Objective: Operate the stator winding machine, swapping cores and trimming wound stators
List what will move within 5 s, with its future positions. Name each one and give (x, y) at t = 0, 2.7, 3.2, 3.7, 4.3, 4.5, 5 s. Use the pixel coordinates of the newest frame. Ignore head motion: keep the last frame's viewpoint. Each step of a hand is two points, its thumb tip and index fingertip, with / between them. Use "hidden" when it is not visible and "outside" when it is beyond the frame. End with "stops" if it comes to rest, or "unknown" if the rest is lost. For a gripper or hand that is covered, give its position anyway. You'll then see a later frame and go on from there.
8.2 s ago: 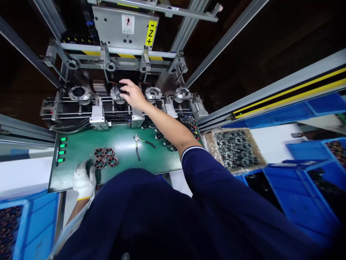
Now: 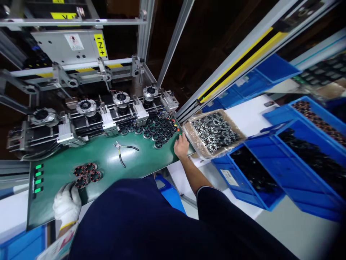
copper-wound stator: (81, 183) (81, 183) (81, 183) (81, 183) (78, 184) (73, 191) (71, 200)

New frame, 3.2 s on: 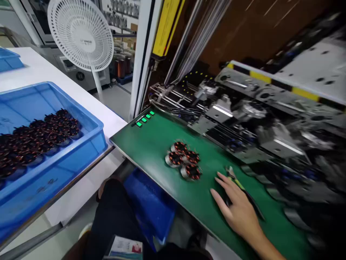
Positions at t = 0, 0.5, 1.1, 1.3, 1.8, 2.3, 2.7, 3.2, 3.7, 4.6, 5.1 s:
copper-wound stator: (173, 159) (173, 159) (169, 157) (160, 157) (165, 167) (166, 168) (160, 164) hidden hidden (205, 219) (205, 219)
copper-wound stator: (180, 149) (180, 149) (180, 149) (180, 149) (180, 149) (180, 149) (180, 149) (183, 149) (178, 158) hidden hidden
right hand: (213, 191)/(213, 178) (209, 184)/(207, 176) (187, 182)/(198, 164) (183, 168)/(193, 152) (157, 162)/(157, 169) (156, 171)/(153, 171) (183, 176)/(178, 171) (194, 173)/(192, 167) (177, 175)/(174, 174) (197, 174)/(203, 178) (191, 183)/(199, 190)

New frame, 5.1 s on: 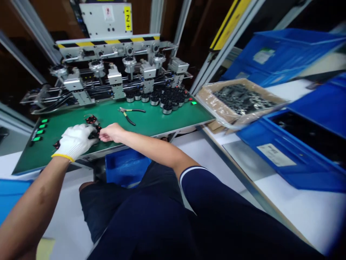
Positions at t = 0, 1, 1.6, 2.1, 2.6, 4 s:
copper-wound stator: (92, 121) (92, 121) (94, 121) (95, 118) (95, 118) (70, 139)
left hand: (97, 137)/(93, 132) (91, 128)/(96, 128) (79, 125)/(87, 117) unknown
right hand: (98, 136)/(100, 135) (90, 124)/(95, 126) (97, 119)/(98, 121) (98, 121)/(100, 120) (98, 121)/(98, 121) (131, 113)/(133, 116)

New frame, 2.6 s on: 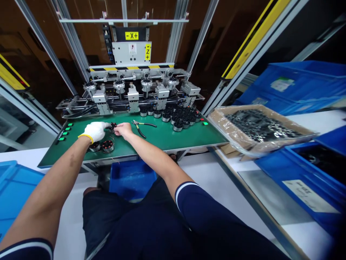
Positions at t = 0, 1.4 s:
copper-wound stator: (111, 127) (94, 144)
right hand: (114, 130)/(114, 130) (144, 126)/(145, 129)

